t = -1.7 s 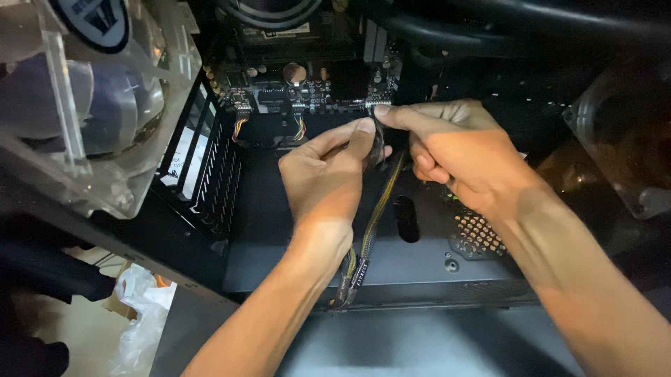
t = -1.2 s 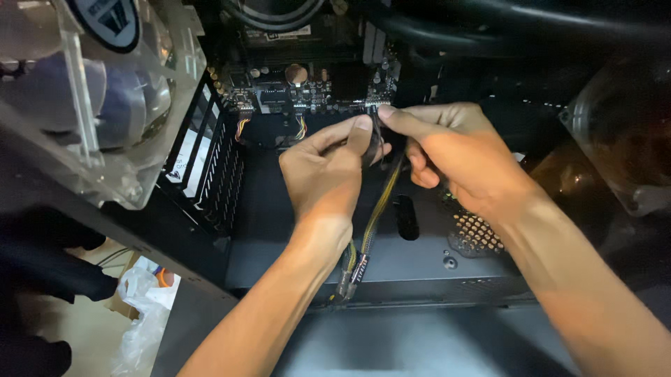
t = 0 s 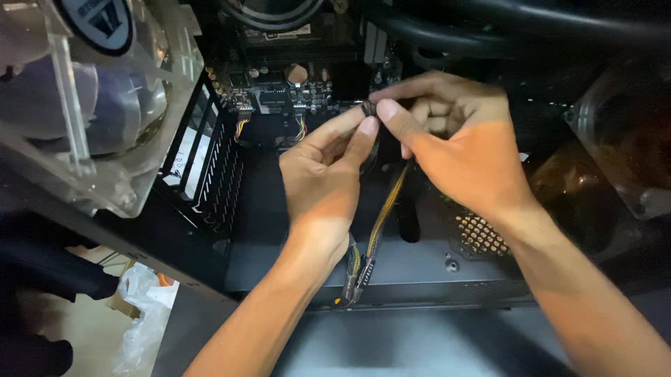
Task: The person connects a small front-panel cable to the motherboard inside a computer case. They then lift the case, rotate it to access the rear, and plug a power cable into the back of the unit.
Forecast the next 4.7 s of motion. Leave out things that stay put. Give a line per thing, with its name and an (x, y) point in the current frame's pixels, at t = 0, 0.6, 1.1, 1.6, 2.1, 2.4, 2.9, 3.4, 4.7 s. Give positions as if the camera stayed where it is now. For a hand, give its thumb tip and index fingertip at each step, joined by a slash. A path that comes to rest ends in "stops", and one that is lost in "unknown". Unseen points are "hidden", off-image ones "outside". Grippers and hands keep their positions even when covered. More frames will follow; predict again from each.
small black front-panel cable: (370, 117) (378, 118) (380, 117) (381, 118) (379, 127) (378, 126) (378, 137) (378, 126) (376, 128)
left hand: (372, 125)/(372, 105) (377, 124)/(374, 102) (380, 126)/(375, 114) (379, 122)/(376, 112) (371, 125)/(374, 111) (372, 118)/(370, 108) (370, 116)/(369, 108) (370, 121)/(369, 112) (352, 131)/(357, 103)
right hand: (382, 108)/(374, 100) (382, 102)/(381, 112) (380, 104)/(380, 120) (381, 100)/(381, 111) (381, 98)/(379, 120) (375, 99)/(372, 110) (396, 110)/(396, 109) (383, 138)/(424, 191) (388, 118)/(398, 127)

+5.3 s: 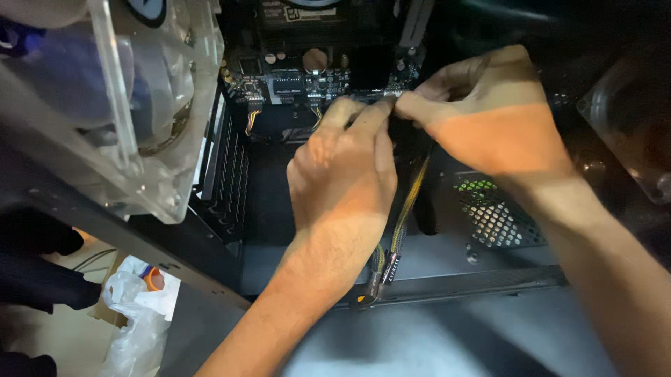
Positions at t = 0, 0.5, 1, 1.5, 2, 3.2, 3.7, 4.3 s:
left hand: (382, 128)/(392, 105) (386, 124)/(394, 99) (379, 121)/(391, 101) (379, 124)/(390, 98) (382, 123)/(384, 110) (382, 94)/(382, 83) (375, 109)/(386, 95) (378, 121)/(391, 99)
right hand: (407, 98)/(421, 116) (398, 112)/(406, 104) (395, 102)/(397, 97) (394, 98)/(397, 94) (399, 107)/(406, 100) (401, 111)/(403, 116) (399, 110)/(402, 110) (402, 116)/(403, 119)

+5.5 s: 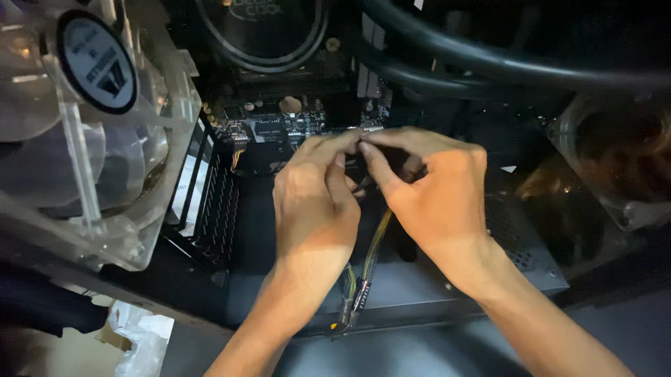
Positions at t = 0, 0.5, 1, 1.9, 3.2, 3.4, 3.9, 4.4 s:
small black front-panel cable: (359, 151) (355, 148) (365, 165) (369, 165) (369, 160) (372, 143) (366, 155) (369, 147)
left hand: (332, 160)/(364, 134) (335, 165)/(343, 136) (344, 204)/(353, 156) (331, 193)/(324, 142) (359, 191)/(348, 162) (360, 192)/(346, 164) (369, 198)/(354, 167) (370, 199)/(349, 163)
right hand: (368, 148)/(364, 138) (366, 144)/(370, 139) (363, 147)/(380, 140) (373, 149)/(407, 137) (369, 140)/(424, 129) (369, 151)/(422, 134) (369, 137)/(424, 131) (382, 142)/(414, 127)

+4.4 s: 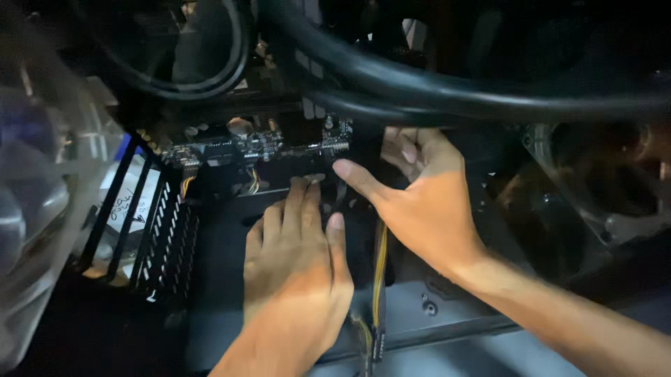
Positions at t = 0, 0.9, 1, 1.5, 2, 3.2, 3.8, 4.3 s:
small black front-panel cable: (341, 188) (341, 188) (341, 188) (341, 188) (341, 188) (332, 171) (330, 166) (330, 166)
left hand: (337, 223)/(314, 184) (336, 223)/(313, 182) (338, 226)/(312, 185) (333, 224)/(316, 191) (280, 229)/(286, 192) (326, 194)/(305, 185) (304, 188)/(315, 200) (297, 208)/(309, 206)
right hand: (343, 165)/(377, 147) (316, 164)/(352, 137) (317, 163)/(341, 153) (375, 140)/(407, 151) (372, 165)/(406, 169) (329, 186)/(332, 181) (395, 178)/(382, 169) (377, 194)/(371, 187)

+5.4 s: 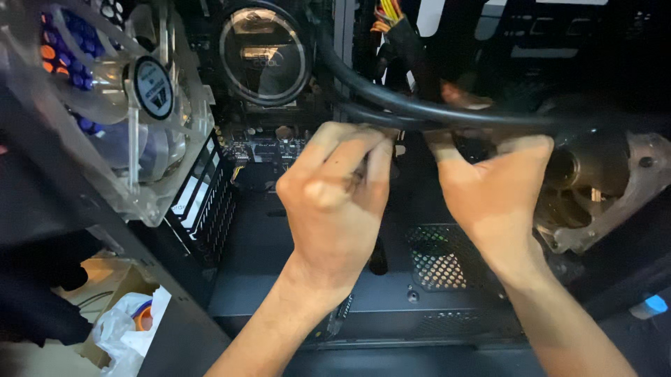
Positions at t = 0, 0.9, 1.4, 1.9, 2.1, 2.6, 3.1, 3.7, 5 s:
black computer case: (351, 178) (351, 178) (351, 178) (351, 178) (351, 178) (351, 178) (351, 178) (469, 190) (489, 62)
left hand: (378, 134)/(390, 141) (457, 184)/(527, 152) (465, 273)/(548, 230) (489, 353)/(466, 308) (495, 366)/(464, 318) (507, 333)/(465, 294) (510, 375)/(448, 288) unknown
right hand: (426, 119)/(440, 97) (464, 280)/(473, 273) (526, 344)/(552, 331) (576, 279)/outside (579, 276)/outside (585, 264)/outside outside outside outside

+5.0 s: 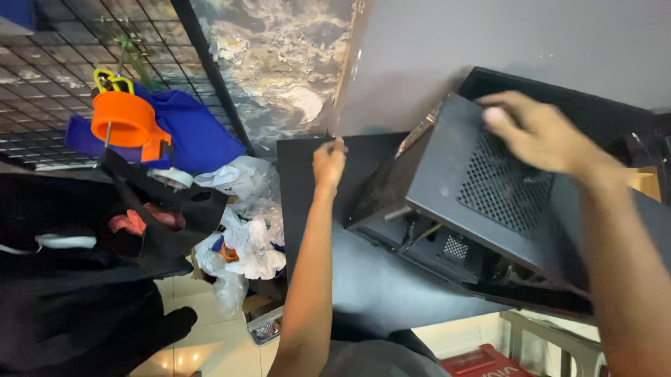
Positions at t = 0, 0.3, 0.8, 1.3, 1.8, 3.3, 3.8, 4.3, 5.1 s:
black computer case: (493, 215) (472, 185) (443, 158) (444, 146) (435, 132) (467, 142) (465, 138) (468, 144) (470, 138)
black power cable: (329, 142) (353, 160) (385, 150) (410, 138) (410, 144) (397, 152) (395, 141) stops
left hand: (338, 139)/(346, 150) (358, 163)/(357, 158) (394, 151)/(390, 146) (405, 164)/(410, 146) (411, 161)/(405, 154) (394, 156)/(401, 153) (396, 144)/(399, 142) (395, 143)/(398, 140) (402, 144)/(399, 137)
right hand: (491, 115)/(481, 104) (426, 87)/(427, 108) (431, 53)/(425, 95) (437, 85)/(432, 103) (422, 65)/(414, 109) (478, 76)/(459, 94) (493, 84)/(473, 99) (500, 88)/(480, 101) (517, 67)/(531, 96)

